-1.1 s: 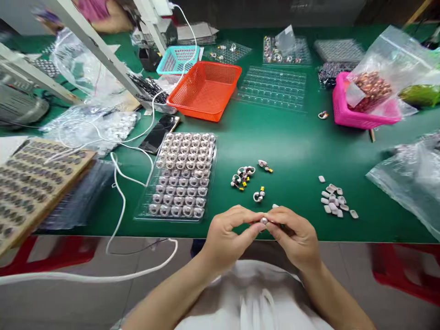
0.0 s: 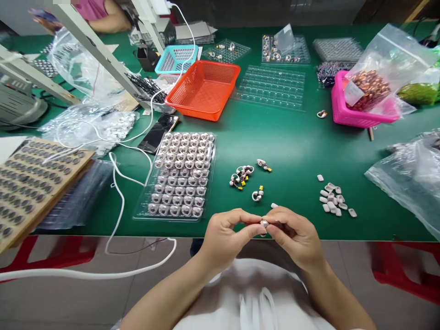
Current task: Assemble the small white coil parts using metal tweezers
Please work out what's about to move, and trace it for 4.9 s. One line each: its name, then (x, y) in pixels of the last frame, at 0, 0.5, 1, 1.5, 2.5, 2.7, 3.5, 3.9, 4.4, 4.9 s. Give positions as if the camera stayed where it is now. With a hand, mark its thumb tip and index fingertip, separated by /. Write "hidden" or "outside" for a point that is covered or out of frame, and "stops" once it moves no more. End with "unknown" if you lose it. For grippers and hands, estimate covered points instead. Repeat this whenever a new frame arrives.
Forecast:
white curved coil part with yellow tab: (264, 225) (268, 222) (267, 222) (266, 222) (258, 239) (260, 235) (264, 253) (257, 220) (260, 223) (256, 222)
metal tweezers: hidden (283, 214) (282, 216) (282, 222) (279, 233) (281, 228) (276, 225) (274, 223) (280, 220) (277, 217)
left hand: (264, 226)/(265, 224) (265, 225)/(269, 223) (265, 225)/(270, 223) (264, 227)/(271, 222) (265, 242)/(257, 237) (265, 239)/(258, 228) (269, 247)/(262, 241) (269, 223)/(265, 215) (254, 223)/(266, 216) (258, 220)/(262, 215)
right hand: (268, 226)/(264, 226) (270, 222)/(265, 221) (269, 222)/(265, 221) (268, 225)/(265, 225) (262, 240)/(260, 245) (264, 233)/(259, 236) (266, 239)/(254, 241) (265, 228)/(269, 223) (268, 220)/(266, 225) (263, 225)/(261, 220)

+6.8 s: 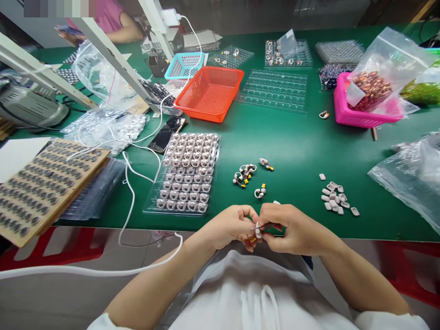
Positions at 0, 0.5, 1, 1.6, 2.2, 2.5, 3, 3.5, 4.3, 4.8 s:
white curved coil part with yellow tab: (257, 232) (260, 214) (258, 213) (256, 212) (255, 210) (255, 211) (255, 214) (254, 213) (254, 213) (255, 222)
metal tweezers: (271, 226) (274, 209) (270, 206) (267, 205) (271, 215) (268, 219) (269, 206) (266, 208) (266, 228) (265, 245)
left hand: (265, 235)/(258, 224) (262, 214)/(262, 205) (256, 218)/(256, 212) (253, 217)/(257, 213) (255, 218)/(254, 213) (256, 217)/(254, 213) (256, 221)/(257, 217) (254, 221)/(257, 217) (256, 219)/(254, 215) (254, 213)/(258, 222)
right hand: (269, 234)/(264, 237) (262, 216)/(266, 218) (260, 214)/(262, 217) (259, 212)/(262, 216) (263, 217)/(259, 219) (264, 220)/(259, 221) (260, 216)/(264, 220) (260, 215)/(264, 224) (264, 223)/(257, 221) (271, 235)/(258, 229)

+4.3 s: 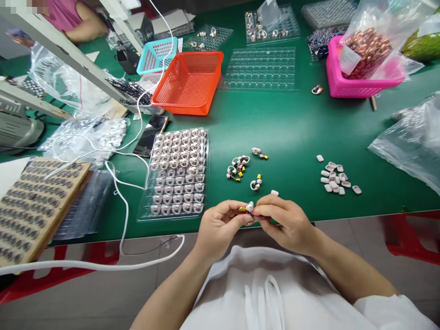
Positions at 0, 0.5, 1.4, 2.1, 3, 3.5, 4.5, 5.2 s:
white curved coil part with yellow tab: (249, 208) (250, 218) (252, 213) (248, 211) (248, 213) (248, 215) (256, 214) (258, 219)
metal tweezers: (262, 222) (262, 241) (311, 204) (301, 218) (297, 220) (296, 208) (276, 202) (279, 204)
left hand: (251, 214)/(250, 210) (248, 209)/(254, 217) (259, 212)/(256, 208) (251, 210)/(250, 206) (253, 212)/(251, 208) (252, 213)/(253, 212) (252, 214)/(259, 204) (255, 217)/(265, 209)
right hand: (261, 217)/(252, 217) (267, 230)/(253, 226) (314, 206)/(284, 197) (293, 222)/(289, 214) (291, 226)/(286, 220) (296, 209)/(289, 208) (258, 209)/(260, 212) (260, 215)/(267, 215)

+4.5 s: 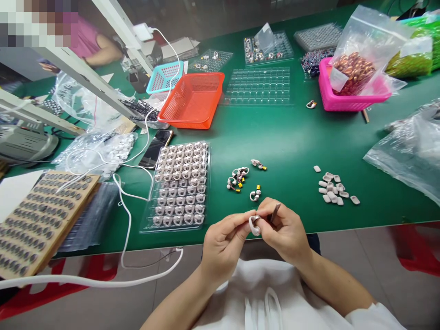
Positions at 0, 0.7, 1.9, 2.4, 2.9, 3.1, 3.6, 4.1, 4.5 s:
metal tweezers: (274, 214) (277, 215) (276, 218) (279, 217) (278, 220) (280, 221) (280, 220) hidden hidden
left hand: (251, 225)/(257, 215) (254, 228)/(263, 221) (252, 223)/(256, 211) (251, 229)/(264, 218) (256, 230)/(261, 222) (254, 230)/(259, 224) (258, 226)/(258, 222) (260, 228)/(261, 227) (262, 231)/(264, 221)
right hand: (257, 220)/(259, 223) (259, 226)/(265, 226) (260, 224)/(260, 230) (261, 225)/(265, 231) (262, 229)/(265, 228) (264, 229)/(263, 224) (263, 229)/(261, 229) (267, 236)/(257, 239) (269, 232)/(260, 234)

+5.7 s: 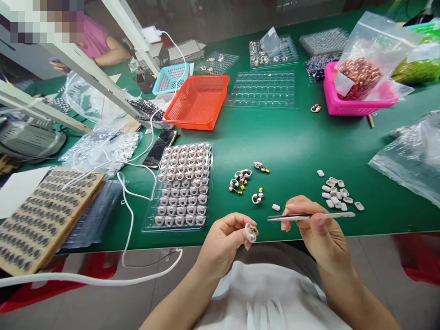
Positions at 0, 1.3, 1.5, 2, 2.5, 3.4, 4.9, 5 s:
metal tweezers: (311, 216) (299, 222) (305, 230) (300, 220) (309, 235) (313, 245) (296, 217) (297, 218)
right hand: (320, 216)/(291, 211) (292, 227)/(290, 224) (296, 234)/(290, 232) (295, 226)/(292, 222) (295, 243)/(291, 240) (297, 247)/(285, 250) (289, 222)/(285, 220) (289, 224)/(286, 224)

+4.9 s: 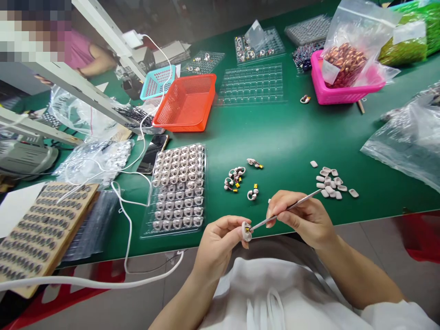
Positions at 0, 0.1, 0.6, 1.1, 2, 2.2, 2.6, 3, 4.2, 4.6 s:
white curved coil part with yellow tab: (246, 231) (248, 233) (247, 226) (246, 226) (254, 226) (246, 224) (246, 218) (253, 211) (242, 213) (246, 215)
metal tweezers: (286, 210) (287, 211) (298, 230) (287, 225) (273, 219) (268, 225) (359, 171) (337, 169) (275, 224) (282, 225)
left hand: (251, 227)/(250, 224) (252, 229)/(251, 226) (250, 222)/(251, 222) (248, 221)/(248, 219) (253, 228)/(254, 217) (248, 223)/(248, 216) (249, 216)/(248, 213) (254, 208)/(256, 208) (245, 209)/(250, 209) (249, 213)/(252, 211)
right hand: (280, 215)/(275, 214) (280, 217)/(276, 218) (285, 238)/(273, 239) (257, 229)/(254, 223) (256, 224)/(257, 226) (254, 229)/(253, 227) (336, 173)/(333, 171) (332, 168)/(327, 171) (260, 217)/(247, 213) (262, 222)/(259, 218)

